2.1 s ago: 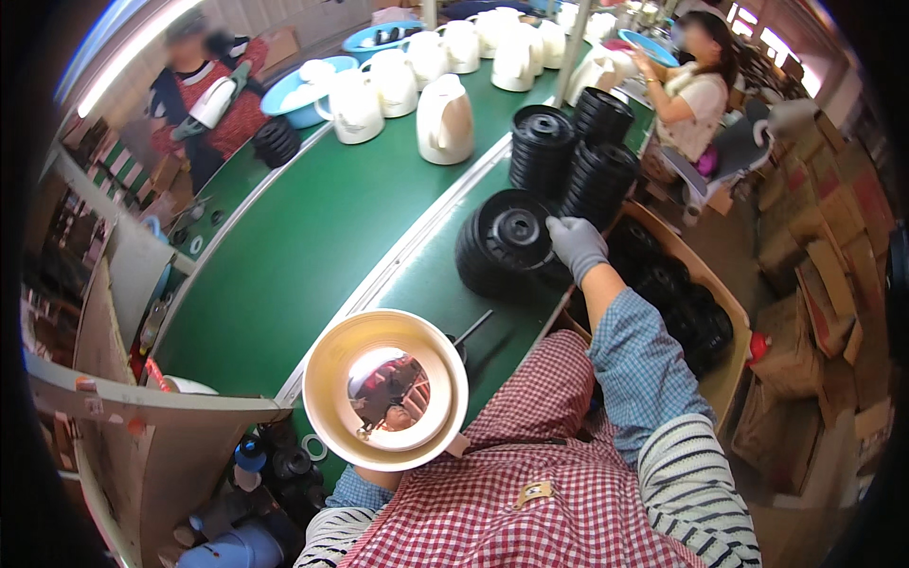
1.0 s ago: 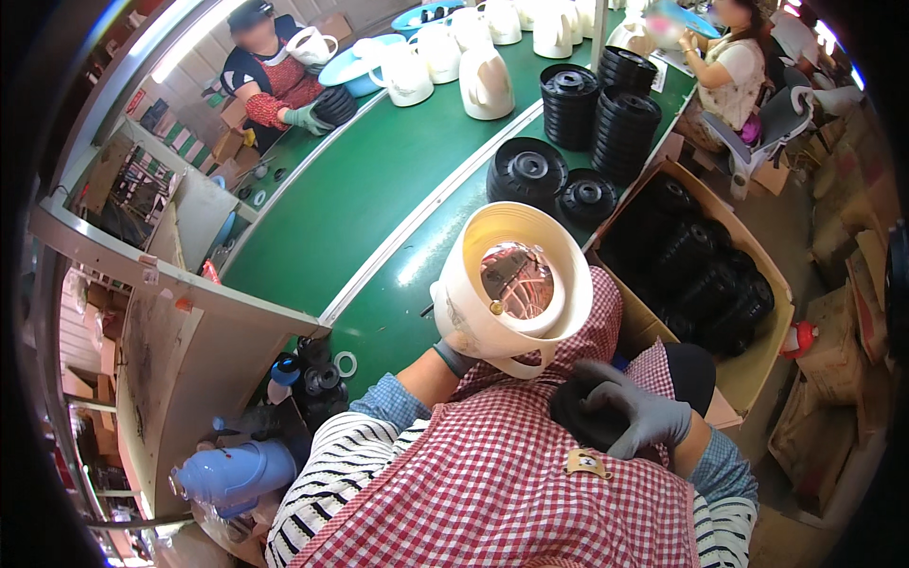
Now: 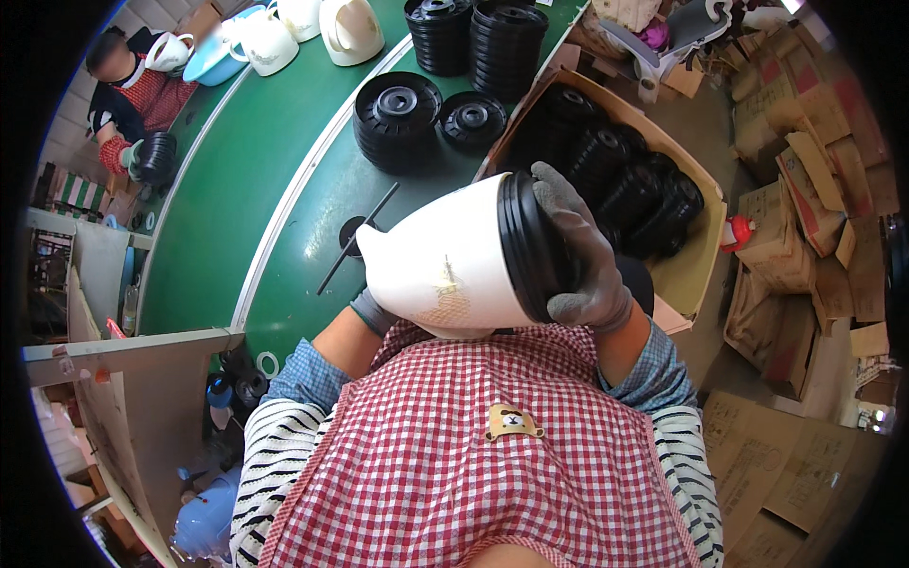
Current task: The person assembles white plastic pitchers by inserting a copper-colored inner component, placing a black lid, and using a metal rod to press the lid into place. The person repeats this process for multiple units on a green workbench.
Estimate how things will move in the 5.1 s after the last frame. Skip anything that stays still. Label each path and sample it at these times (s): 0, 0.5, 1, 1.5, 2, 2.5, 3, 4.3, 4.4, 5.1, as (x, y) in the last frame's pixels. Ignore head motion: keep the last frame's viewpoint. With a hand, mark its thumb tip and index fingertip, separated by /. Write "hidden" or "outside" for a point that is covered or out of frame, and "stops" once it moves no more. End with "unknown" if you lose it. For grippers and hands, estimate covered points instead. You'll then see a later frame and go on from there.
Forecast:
white plastic pitcher: (440, 258) (458, 260) (466, 241) (477, 257) (487, 251) (491, 257) (535, 246) (575, 286) (579, 282) (564, 298)
round black lid: (534, 247) (553, 253) (578, 245) (596, 281) (614, 286) (612, 295) (618, 283) hidden hidden hidden
left hand: (385, 224)/(450, 226) (415, 226)/(461, 228) (414, 234)/(426, 202) (402, 200)/(465, 210) (414, 192)/(488, 207) (461, 214)/(500, 216) (485, 196)/(486, 177) (549, 317)/(582, 268) (544, 302)/(571, 232) (519, 322)/(530, 269)
right hand: (547, 323)/(539, 199) (548, 334)/(546, 208) (588, 223)/(553, 184) (587, 300)/(595, 196) (580, 354)/(632, 223) (601, 361)/(632, 232) (615, 253)/(606, 211) (580, 328)/(591, 274) (585, 328)/(618, 251) (586, 297)/(588, 259)

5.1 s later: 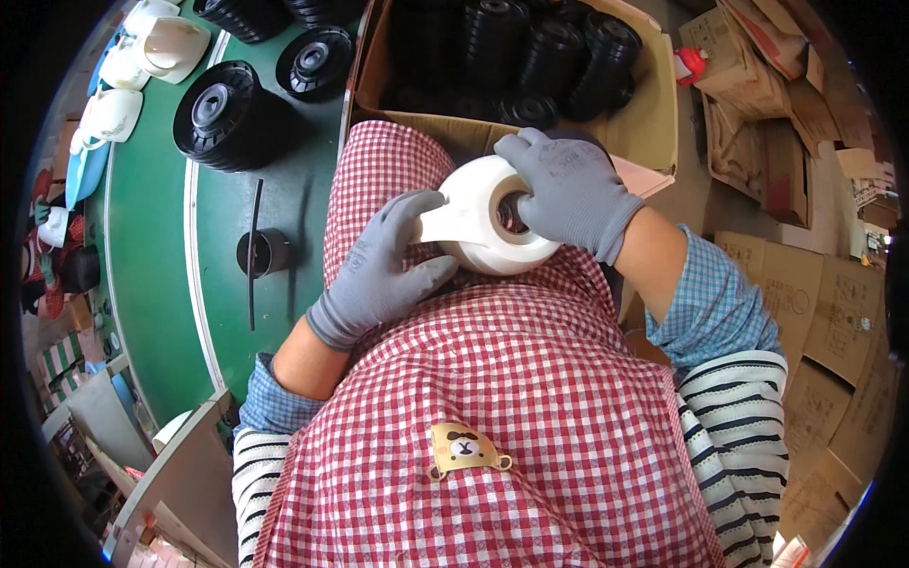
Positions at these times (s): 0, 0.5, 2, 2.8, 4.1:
metal rod tool with cylindrical socket: (260, 253) (260, 253) (267, 240) (508, 154) (496, 138)
left hand: (447, 270)/(437, 199) (441, 266)/(435, 194) (259, 285)/(250, 268) (450, 116)/(458, 103) (535, 250)/(509, 221)
right hand: (523, 202)/(509, 153) (542, 174)/(536, 139) (532, 156)/(527, 108) (551, 164)/(543, 138) (503, 98)/(478, 105)

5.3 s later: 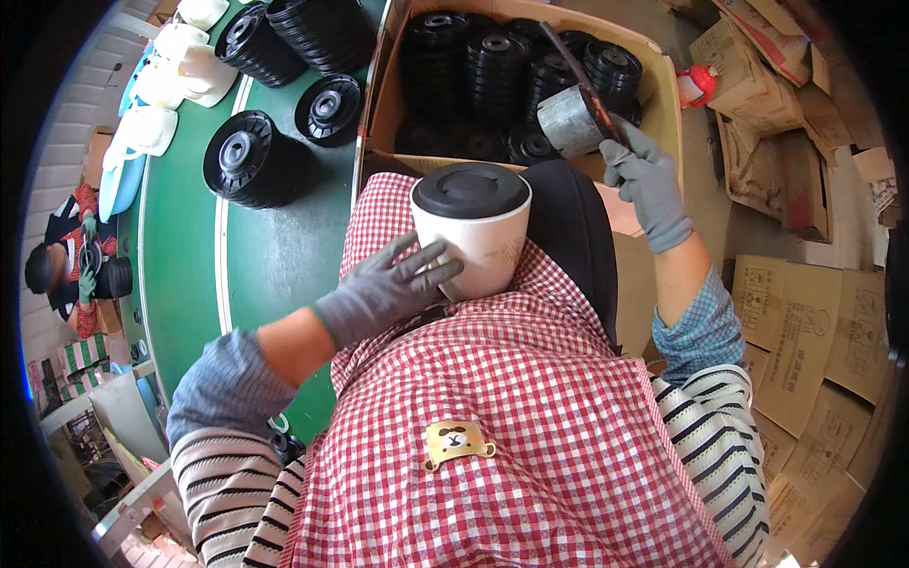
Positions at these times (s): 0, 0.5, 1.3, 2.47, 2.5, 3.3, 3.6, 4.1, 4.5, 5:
white plastic pitcher: (473, 244) (283, 265) (261, 302) (190, 113) stops
metal rod tool with cylindrical socket: (575, 114) (383, 176) (280, 239) stops
white plastic pitcher: (190, 428) (190, 428) (190, 428) (180, 438) (181, 440) (237, 286) (337, 228) (273, 313) (259, 327) (259, 314)
round black lid: (237, 151) (237, 151) (237, 151) (237, 151) (237, 151) (237, 151) (237, 151) (237, 151) (275, 135) (319, 139)
left hand: (420, 302)/(446, 288) (282, 339)/(271, 315) (250, 358)/(250, 344) (196, 405)/(179, 428) (197, 411)/(185, 431) (266, 339)/(247, 338) (298, 290)/(292, 253) (284, 298)/(300, 259) (263, 315)/(282, 281) (247, 308)/(269, 269)
right hand: (599, 147)/(600, 122) (444, 170)/(437, 126) (376, 182)/(359, 159) (463, 142)/(450, 129) (462, 142)/(448, 128) (228, 220)/(235, 191) (306, 173)/(317, 153) (268, 286)/(271, 251) (292, 116)/(318, 98) (353, 106)/(346, 97)

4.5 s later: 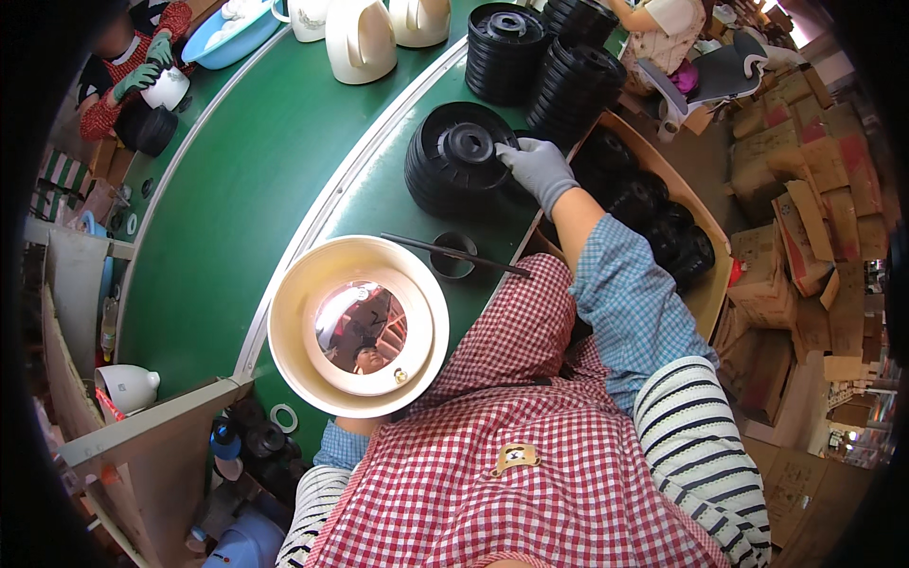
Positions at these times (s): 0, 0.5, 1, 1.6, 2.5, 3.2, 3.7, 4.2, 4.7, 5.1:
white plastic pitcher: (358, 327) (383, 319) (473, 309) (548, 339) (552, 358) (588, 339) (587, 368) (581, 348) (620, 341) (632, 380)
round black lid: (467, 145) (582, 218) (571, 433) (686, 400) (663, 395) (693, 373) (692, 417) (700, 407) (680, 337) hidden
left hand: (348, 310)/(388, 287) (338, 292)/(393, 270) (380, 279)/(441, 258) (475, 291)/(525, 291) (525, 303)/(562, 304) (534, 308)/(548, 268) (534, 323)/(561, 294) (527, 294)/(561, 285) (597, 295)/(608, 270) (634, 358)/(640, 315)
right hand: (499, 144)/(515, 142) (616, 215)/(595, 192) (582, 474)/(543, 404) (672, 442)/(697, 341) (617, 449)/(664, 373) (686, 400)/(694, 313) (669, 426)/(709, 347) (658, 452)/(707, 353) (670, 328)/(649, 294) (671, 379)/(669, 335)

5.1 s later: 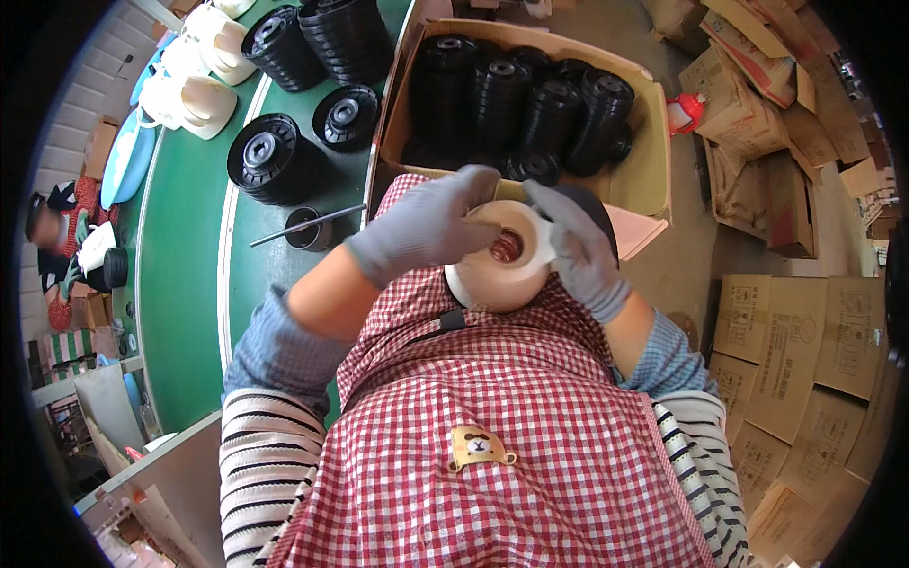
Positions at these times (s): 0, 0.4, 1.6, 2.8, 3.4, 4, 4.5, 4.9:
white plastic pitcher: (500, 256) (500, 253) (490, 266) (495, 249) (498, 249) (514, 243) (502, 240) (528, 231)
left hand: (491, 230)/(486, 181) (485, 293)/(495, 237) (484, 239)/(467, 207) (481, 245)/(474, 198) (476, 232)/(470, 190) (470, 299)/(471, 243) (432, 241)/(421, 160) (480, 231)/(478, 199)
right hand: (544, 233)/(528, 183) (519, 294)/(514, 240) (488, 239)/(492, 209) (532, 249)/(520, 179) (487, 224)/(475, 178) (560, 268)/(551, 224) (549, 245)/(545, 217) (576, 204)/(558, 151)

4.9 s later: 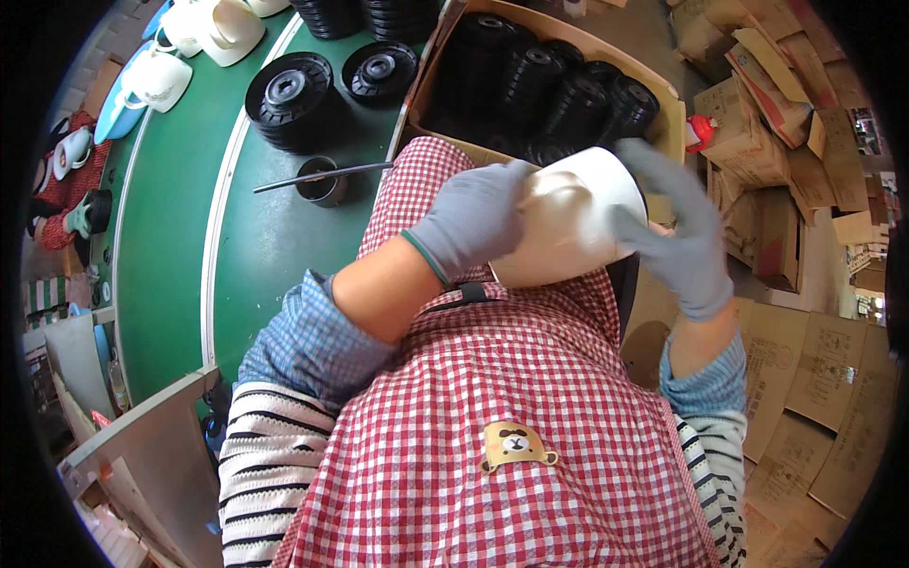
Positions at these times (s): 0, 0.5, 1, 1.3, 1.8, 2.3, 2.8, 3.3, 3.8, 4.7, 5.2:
metal rod tool with cylindrical socket: (321, 180) (321, 180) (491, 132) (542, 174) (542, 186) (559, 147) (548, 156) (540, 181) (543, 181) (589, 112) (326, 189)
white plastic pitcher: (565, 217) (520, 255) (525, 236) (525, 236) (525, 236) (525, 236) (525, 236) (525, 236) (525, 236) (468, 194) (160, 140)
round black lid: (629, 173) (533, 219) (538, 199) (538, 199) (538, 199) (538, 199) (538, 199) (538, 199) (538, 199) hidden hidden
left hand: (517, 209)/(518, 177) (325, 214)/(335, 182) (419, 127)/(427, 112) (506, 140)/(517, 126) (522, 145)/(537, 136) (536, 109)/(544, 83) (554, 241)/(533, 232) (531, 162)/(525, 129) (531, 148)/(517, 149) (399, 259)/(404, 236) (167, 180)/(163, 180)
right hand: (629, 199)/(623, 146) (539, 236)/(526, 203) (571, 146)/(560, 86) (595, 182)/(586, 167) (592, 211)/(577, 153) (564, 143)/(504, 103) (545, 125)/(535, 130) (552, 202)/(565, 164) (577, 190)/(543, 124) (595, 149)/(586, 109) (361, 191)/(316, 174)

